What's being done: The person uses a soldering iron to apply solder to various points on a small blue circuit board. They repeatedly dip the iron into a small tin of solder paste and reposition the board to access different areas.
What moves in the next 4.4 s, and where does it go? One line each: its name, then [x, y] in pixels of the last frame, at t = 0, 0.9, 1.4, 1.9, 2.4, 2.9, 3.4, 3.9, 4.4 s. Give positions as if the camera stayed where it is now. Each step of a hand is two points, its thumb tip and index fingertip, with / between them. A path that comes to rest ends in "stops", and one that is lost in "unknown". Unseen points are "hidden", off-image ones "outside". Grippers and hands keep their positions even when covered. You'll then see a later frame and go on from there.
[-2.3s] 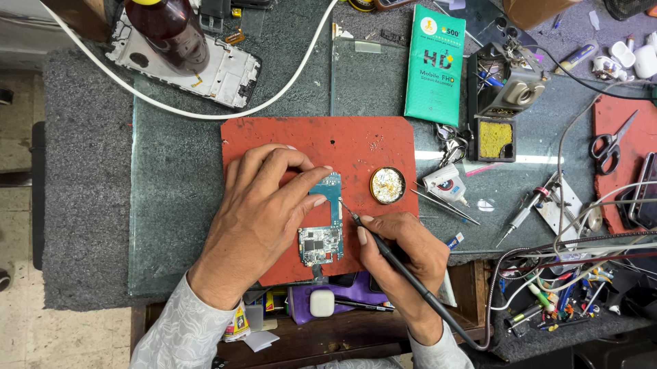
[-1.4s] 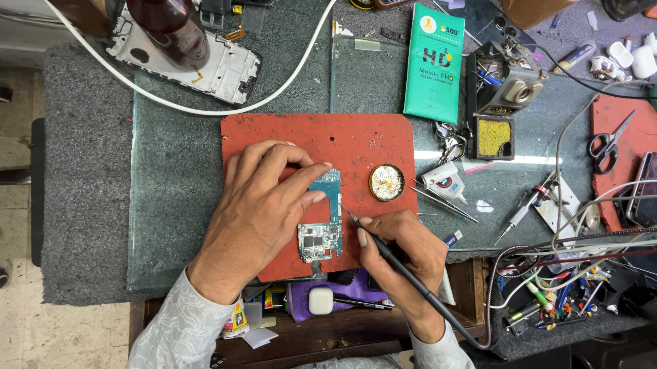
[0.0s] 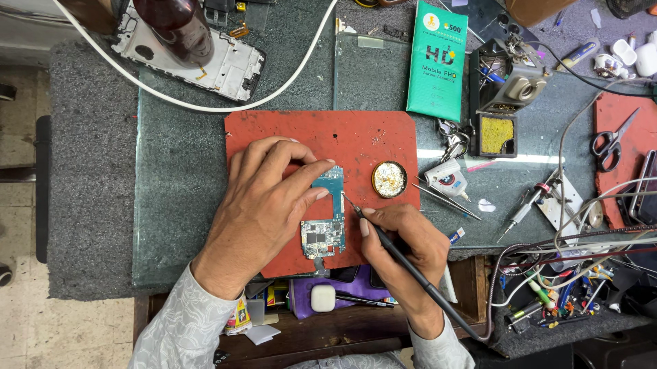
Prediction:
black soldering iron: [404, 263] [406, 266] [406, 267] [406, 268] [406, 267] [405, 267] [410, 274] stops
right hand: [367, 223]/[370, 214] [365, 228]/[370, 221] [367, 227]/[372, 222] [366, 228]/[375, 234] [366, 226]/[370, 224] [365, 229]/[371, 229] [368, 234]/[376, 236] stops

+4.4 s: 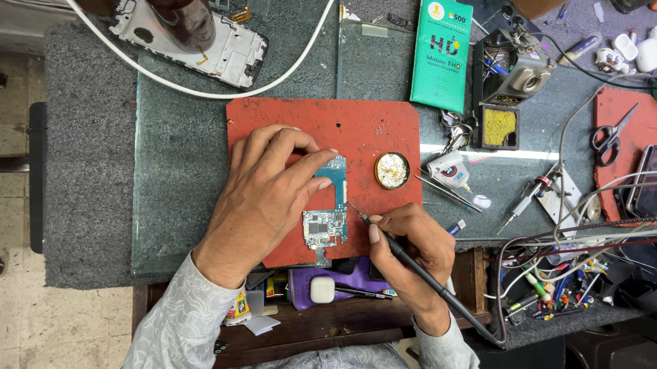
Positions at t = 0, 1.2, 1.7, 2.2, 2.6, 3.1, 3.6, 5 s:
small blue circuit board: [331, 205] [327, 191] [337, 181] [328, 187] stops
black soldering iron: [415, 268] [428, 259] [430, 265] [385, 262] [368, 246] [362, 237] [366, 241] [356, 250]
left hand: [329, 189]/[331, 158] [317, 169]/[299, 139] [322, 221]/[290, 163] [316, 224]/[288, 193] [311, 224]/[287, 192] [309, 225]/[289, 188] [310, 230]/[290, 192] [309, 231]/[287, 196]
right hand: [373, 227]/[380, 229] [396, 219]/[398, 207] [387, 222]/[390, 205] [351, 223]/[360, 209] [338, 214]/[349, 203] [336, 214]/[344, 201] [337, 212]/[346, 202] [326, 220]/[334, 210]

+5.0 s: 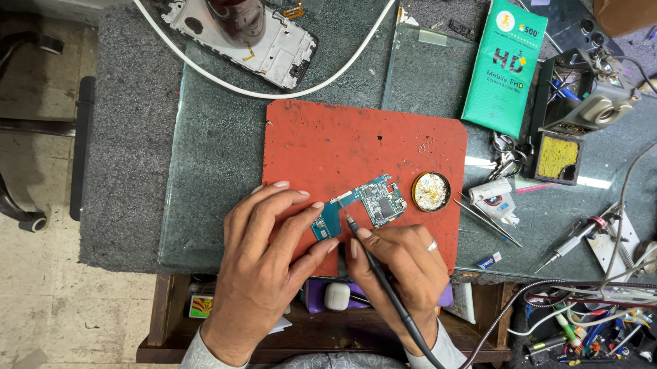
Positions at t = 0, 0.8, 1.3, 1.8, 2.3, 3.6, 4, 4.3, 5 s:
small blue circuit board: [359, 202] [358, 202] [358, 203] [358, 204] [357, 203] [348, 217] [341, 202] stops
black soldering iron: [382, 279] [380, 280] [377, 280] [377, 283] [379, 283] [440, 307] [414, 288] [406, 283] [399, 287]
left hand: [335, 249]/[318, 209] [333, 247]/[317, 210] [334, 249]/[318, 210] [333, 249]/[318, 211] [334, 249]/[317, 211] [383, 187]/[387, 169] [380, 189]/[383, 168] [382, 194]/[376, 164] [380, 193]/[372, 161]
right hand: [354, 240]/[365, 232] [350, 243]/[361, 234] [348, 245]/[358, 235] [349, 246]/[358, 237] [352, 244]/[362, 237] [407, 258]/[419, 250] [390, 246]/[400, 238] [382, 244]/[392, 235] [375, 246]/[383, 233]

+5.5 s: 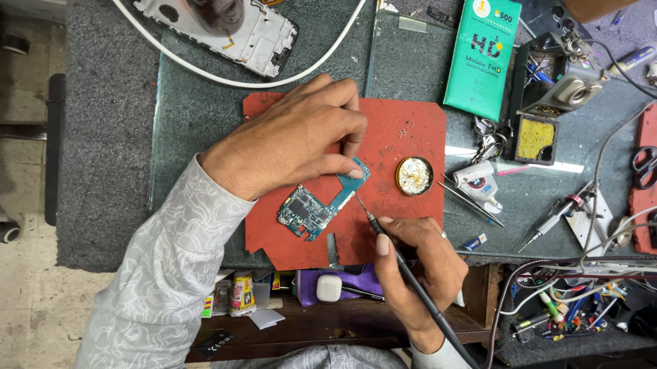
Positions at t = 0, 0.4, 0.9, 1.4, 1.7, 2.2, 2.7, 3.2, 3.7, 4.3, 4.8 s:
small blue circuit board: [324, 201] [324, 203] [331, 208] stops
black soldering iron: [411, 277] [399, 276] [396, 278] [397, 284] [402, 275] [406, 278] [408, 275] [408, 283] [406, 285] [410, 285] [411, 281]
left hand: [358, 182]/[339, 154] [356, 182]/[343, 153] [348, 190]/[341, 151] [348, 192]/[343, 151] [352, 195]/[345, 151] [353, 194]/[345, 150] [353, 192]/[345, 150] [351, 193]/[342, 150] [349, 194]/[338, 152] [349, 189]/[340, 151] [354, 177]/[341, 150]
right hand: [382, 235]/[388, 224] [372, 238]/[383, 226] [375, 240]/[381, 229] [374, 242]/[379, 228] [375, 238]/[381, 227] [376, 241]/[381, 231] [377, 240]/[382, 229] [375, 246]/[379, 237] [373, 247]/[377, 240] [375, 245]/[382, 238] [378, 240]/[385, 235]

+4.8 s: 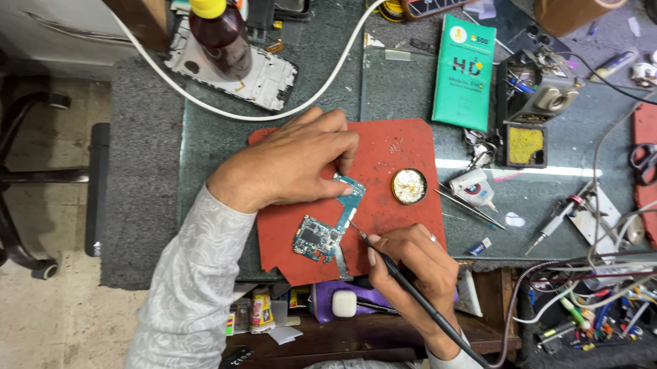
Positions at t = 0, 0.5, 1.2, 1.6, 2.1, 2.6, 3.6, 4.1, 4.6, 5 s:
black soldering iron: [407, 288] [408, 286] [408, 287] [412, 288] [410, 286] stops
right hand: [373, 252]/[379, 246] [372, 252]/[376, 245] [374, 253]/[379, 247] [374, 252]/[377, 245] [372, 253]/[376, 247] [378, 249]/[384, 245] [376, 247]/[381, 239] [377, 244]/[380, 234] [379, 241]/[382, 232] [377, 248]/[380, 241]

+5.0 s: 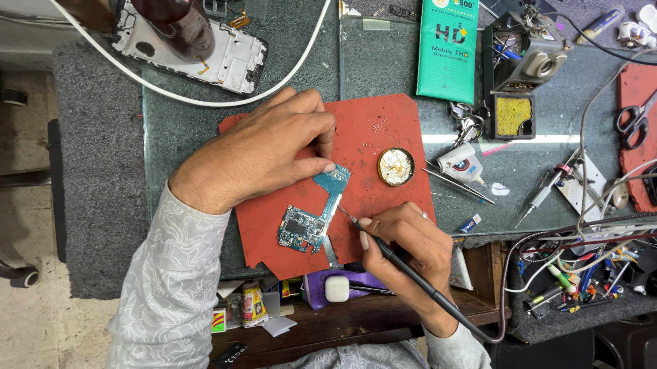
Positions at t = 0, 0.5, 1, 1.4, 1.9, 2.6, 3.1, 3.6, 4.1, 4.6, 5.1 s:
black soldering iron: [402, 266] [404, 265] [402, 269] [401, 271] [403, 263] [398, 272] [403, 259] [402, 267] [421, 256] [445, 236] [425, 249]
right hand: [365, 235]/[368, 227] [366, 233]/[371, 223] [364, 240]/[366, 232] [363, 244]/[366, 238] [364, 229]/[371, 222] [360, 245]/[363, 236] [367, 225]/[373, 220] [364, 234]/[370, 231] [378, 220]/[382, 215] [407, 201]/[404, 206] [388, 206]/[392, 208]

